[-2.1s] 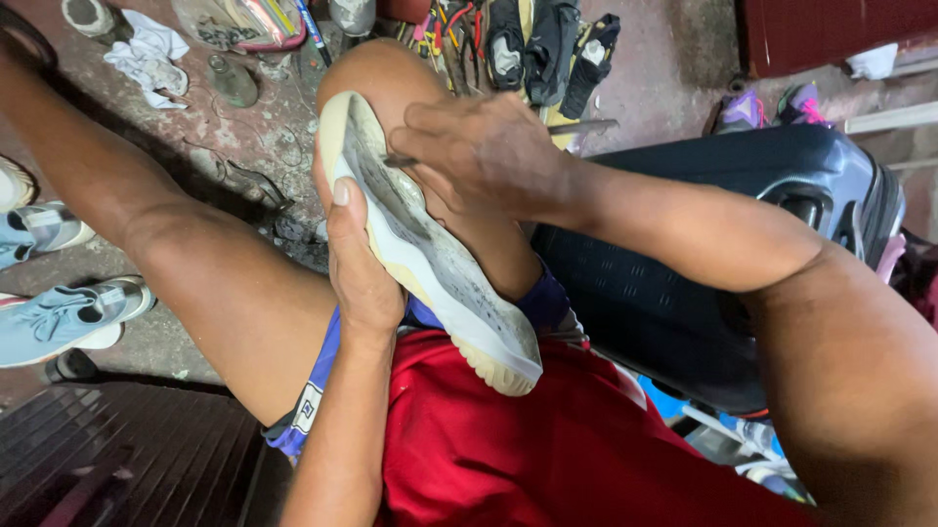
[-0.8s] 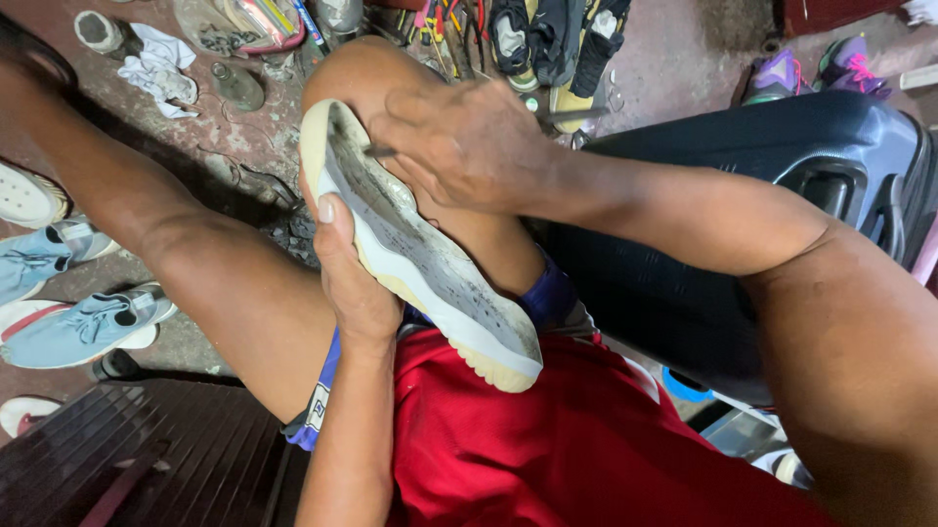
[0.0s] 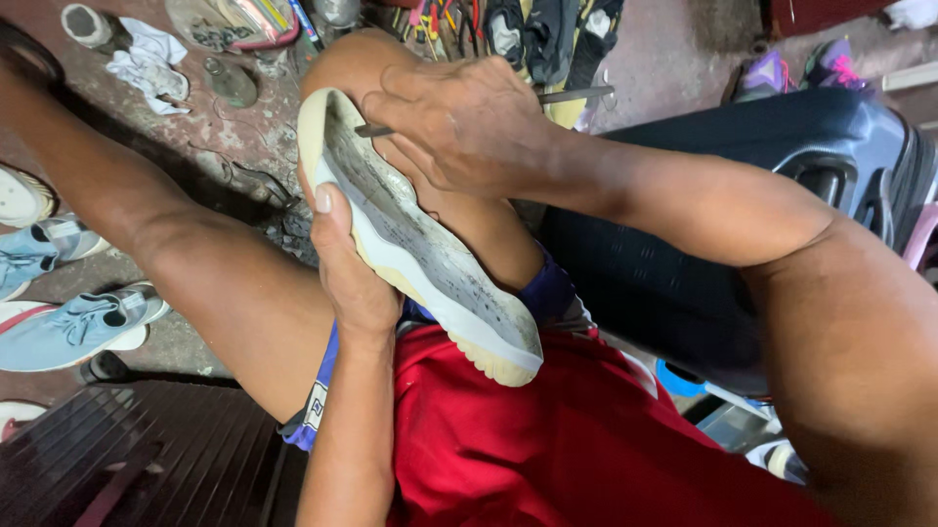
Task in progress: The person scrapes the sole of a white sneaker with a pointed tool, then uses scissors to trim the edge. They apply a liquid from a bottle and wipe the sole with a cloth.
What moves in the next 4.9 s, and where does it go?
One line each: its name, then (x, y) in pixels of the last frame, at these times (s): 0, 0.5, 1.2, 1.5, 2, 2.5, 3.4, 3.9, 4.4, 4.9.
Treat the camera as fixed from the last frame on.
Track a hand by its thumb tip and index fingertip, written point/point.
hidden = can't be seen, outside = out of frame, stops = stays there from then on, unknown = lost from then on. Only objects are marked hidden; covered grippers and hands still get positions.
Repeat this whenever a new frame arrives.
dark metal scissors: (484, 110) (487, 111) (494, 132) (499, 132) (496, 126) (492, 116) (501, 128) (494, 122) (493, 124) (480, 99)
left hand: (324, 194)/(330, 132) (325, 189)/(336, 130) (331, 194)/(323, 122) (331, 189)/(331, 125) (331, 185)/(332, 119) (334, 191)/(339, 127) (324, 192)/(345, 137) (324, 192)/(333, 128) (297, 189)/(364, 157) (311, 183)/(371, 157)
right hand: (391, 162)/(385, 129) (393, 159)/(383, 122) (400, 168)/(386, 135) (401, 169)/(390, 136) (401, 168)/(389, 132) (399, 160)/(392, 122) (402, 166)/(386, 132) (401, 165)/(387, 128) (400, 161)/(384, 126) (397, 136)/(382, 108)

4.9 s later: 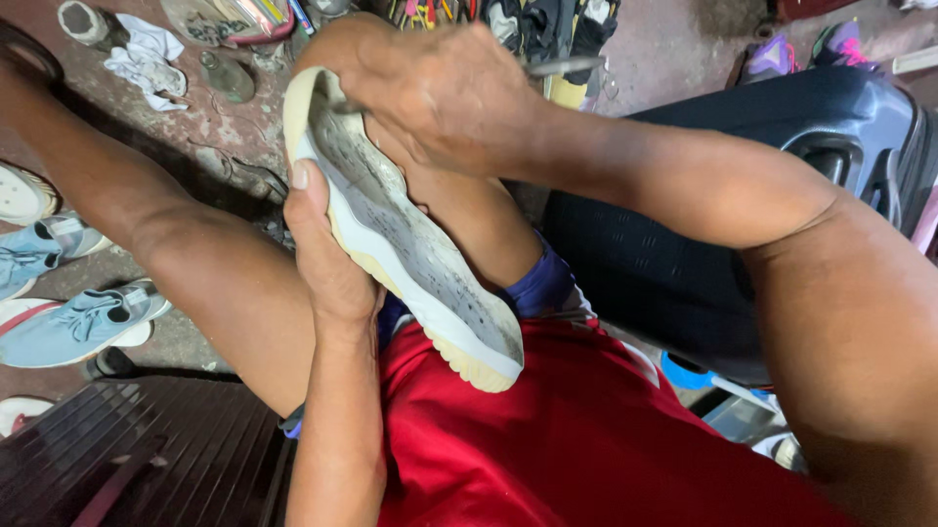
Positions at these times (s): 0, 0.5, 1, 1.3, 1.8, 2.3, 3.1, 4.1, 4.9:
white sneaker sole: (394, 237) (391, 238) (392, 238) (392, 230) (393, 230) (398, 229) (398, 230) (394, 230) (340, 321)
dark metal scissors: (469, 82) (485, 99) (487, 118) (483, 113) (483, 106) (497, 122) (495, 113) (492, 114) (344, 87)
left hand: (297, 173)/(360, 146) (297, 174)/(361, 142) (317, 192)/(313, 116) (314, 194)/(308, 116) (326, 189)/(312, 113) (328, 185)/(317, 110) (325, 184)/(318, 108) (319, 187)/(307, 112) (193, 302)/(273, 193)
right hand: (385, 123)/(368, 95) (383, 147)/(369, 111) (392, 153)/(380, 120) (392, 157)/(374, 122) (396, 156)/(381, 124) (398, 153)/(383, 127) (396, 156)/(382, 124) (392, 154)/(374, 122) (278, 137)/(256, 87)

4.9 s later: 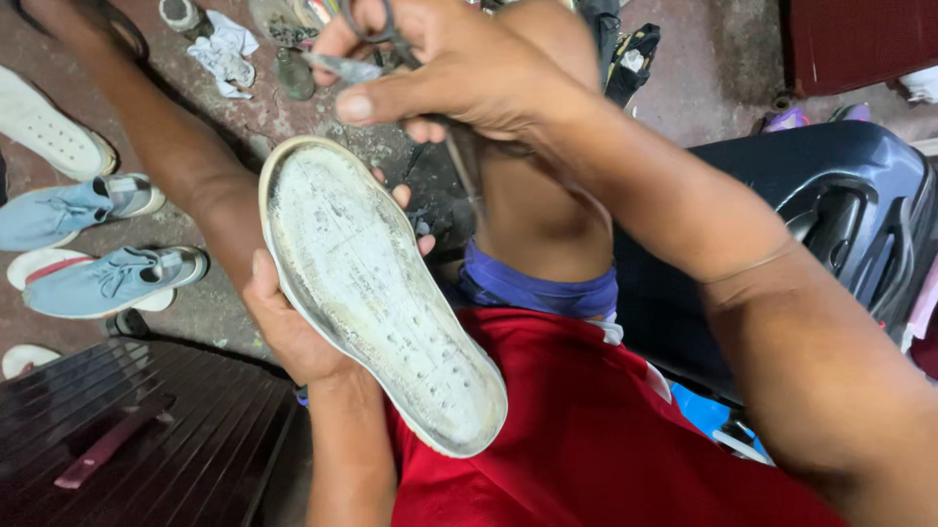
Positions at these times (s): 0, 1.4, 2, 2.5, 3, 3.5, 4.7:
white sneaker sole: (375, 293) (409, 312) (409, 299) (412, 304) (411, 309) stops
dark metal scissors: (415, 76) (392, 154) (388, 151) (394, 156) (394, 161) (394, 159) (391, 169)
left hand: (251, 252)/(331, 169) (401, 226)/(389, 215) (402, 240)/(397, 231) (396, 236)/(388, 229) (395, 243)/(387, 238) (406, 234)/(392, 227) (413, 249)/(408, 230)
right hand: (353, 111)/(337, 68) (349, 187)/(352, 183) (352, 190)/(357, 184) (358, 191)/(358, 187) (359, 196)/(358, 188) (360, 195)/(362, 187) (355, 202)/(359, 194)

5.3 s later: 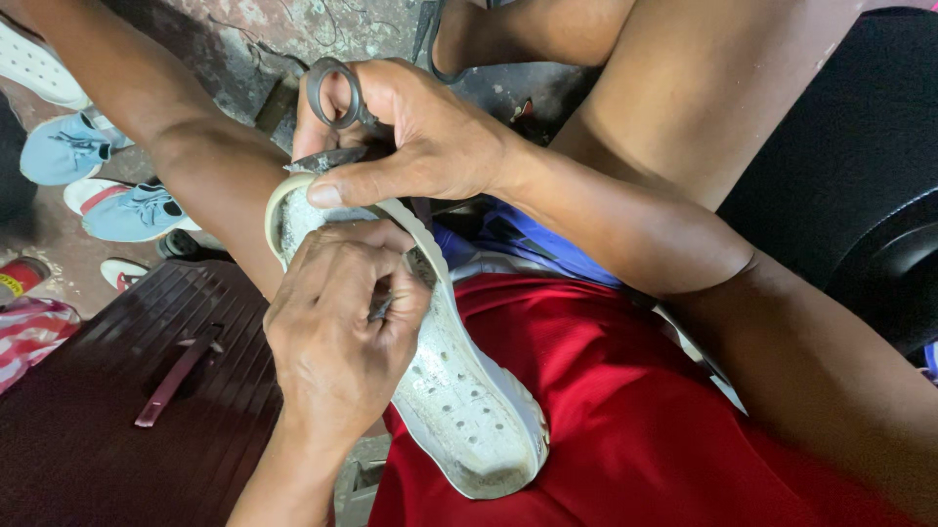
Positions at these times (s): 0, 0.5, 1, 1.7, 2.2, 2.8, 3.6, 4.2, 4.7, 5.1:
left hand: (402, 258)/(390, 267) (395, 278)/(385, 259) (402, 275)/(391, 267) (421, 265)/(412, 244) (422, 280)/(390, 232) (413, 264)/(404, 259) (395, 281)/(398, 263) (399, 277)/(373, 255) (392, 315)/(379, 293) (208, 353)/(207, 347)
right hand: (320, 203)/(326, 179) (330, 213)/(324, 184) (343, 199)/(334, 172) (337, 198)/(326, 169) (344, 193)/(330, 164) (332, 201)/(324, 177) (338, 210)/(325, 182) (334, 206)/(325, 176) (338, 207)/(325, 175) (360, 184)/(329, 145)

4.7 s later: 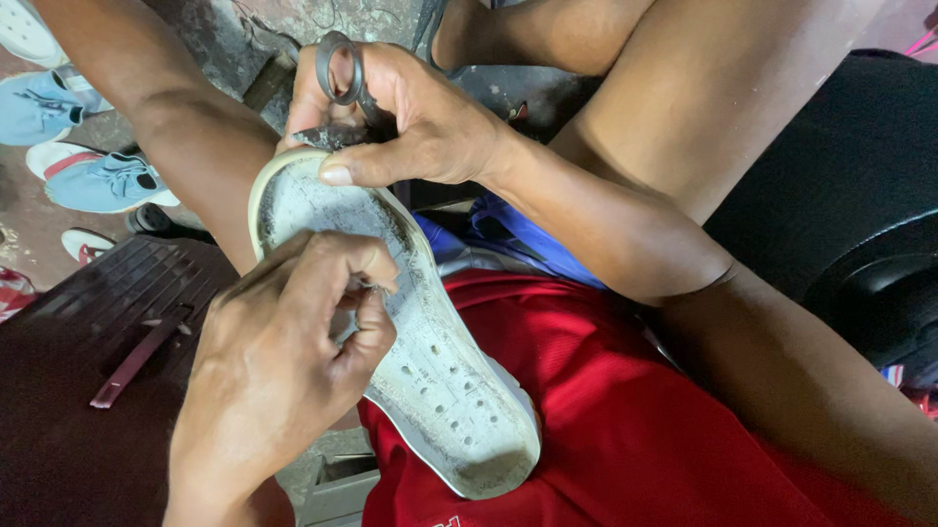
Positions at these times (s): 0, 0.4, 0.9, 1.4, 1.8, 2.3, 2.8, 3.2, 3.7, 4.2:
white sneaker sole: (402, 322) (391, 312) (388, 318) (382, 337) (332, 419) (341, 337) (369, 210) (366, 194) (369, 181) (368, 173)
dark metal scissors: (366, 108) (378, 92) (371, 94) (325, 143) (255, 262) (492, 241) (590, 19) (553, 13) (560, 12) (556, 42)
left hand: (382, 295)/(372, 270) (181, 325)/(181, 318) (279, 262)/(274, 262) (263, 325)/(327, 248) (229, 436)/(343, 308) (226, 381)/(319, 207) (278, 152)/(321, 36) (280, 124)/(326, 24) (285, 110)/(326, 17) (274, 104)/(319, 6)
right hand: (331, 181)/(319, 148) (357, 158)/(325, 117) (359, 158)/(329, 117) (321, 201)/(283, 155) (239, 309)/(214, 252) (393, 271)/(453, 234) (447, 54)/(453, 2) (418, 48)/outside (428, 57)/outside (425, 72)/(402, 21)

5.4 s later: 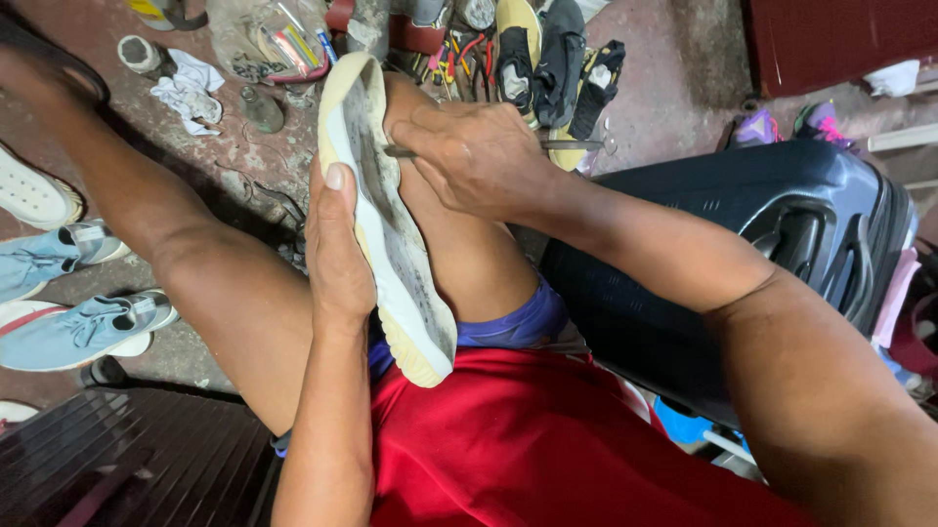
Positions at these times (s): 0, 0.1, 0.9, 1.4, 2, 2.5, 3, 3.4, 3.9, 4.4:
white sneaker sole: (383, 224) (382, 219) (382, 213) (386, 208) (390, 203) (394, 204) (390, 197) (386, 193) (391, 194) (393, 195)
dark metal scissors: (494, 148) (496, 139) (495, 126) (502, 131) (504, 134) (509, 152) (504, 153) (499, 126) (504, 131) (508, 145)
left hand: (327, 173)/(346, 124) (325, 173)/(348, 125) (328, 173)/(351, 125) (343, 166)/(357, 119) (339, 168)/(346, 114) (340, 173)/(346, 116) (334, 172)/(338, 115) (336, 175)/(340, 119) (347, 178)/(350, 118) (346, 179)/(348, 115)
right hand: (409, 144)/(389, 115) (411, 150)/(390, 119) (412, 153)/(399, 125) (421, 156)/(415, 125) (421, 158)/(416, 122) (419, 161)/(418, 134) (415, 163)/(415, 134) (416, 157)/(421, 135) (419, 154)/(414, 122) (418, 161)/(418, 137)

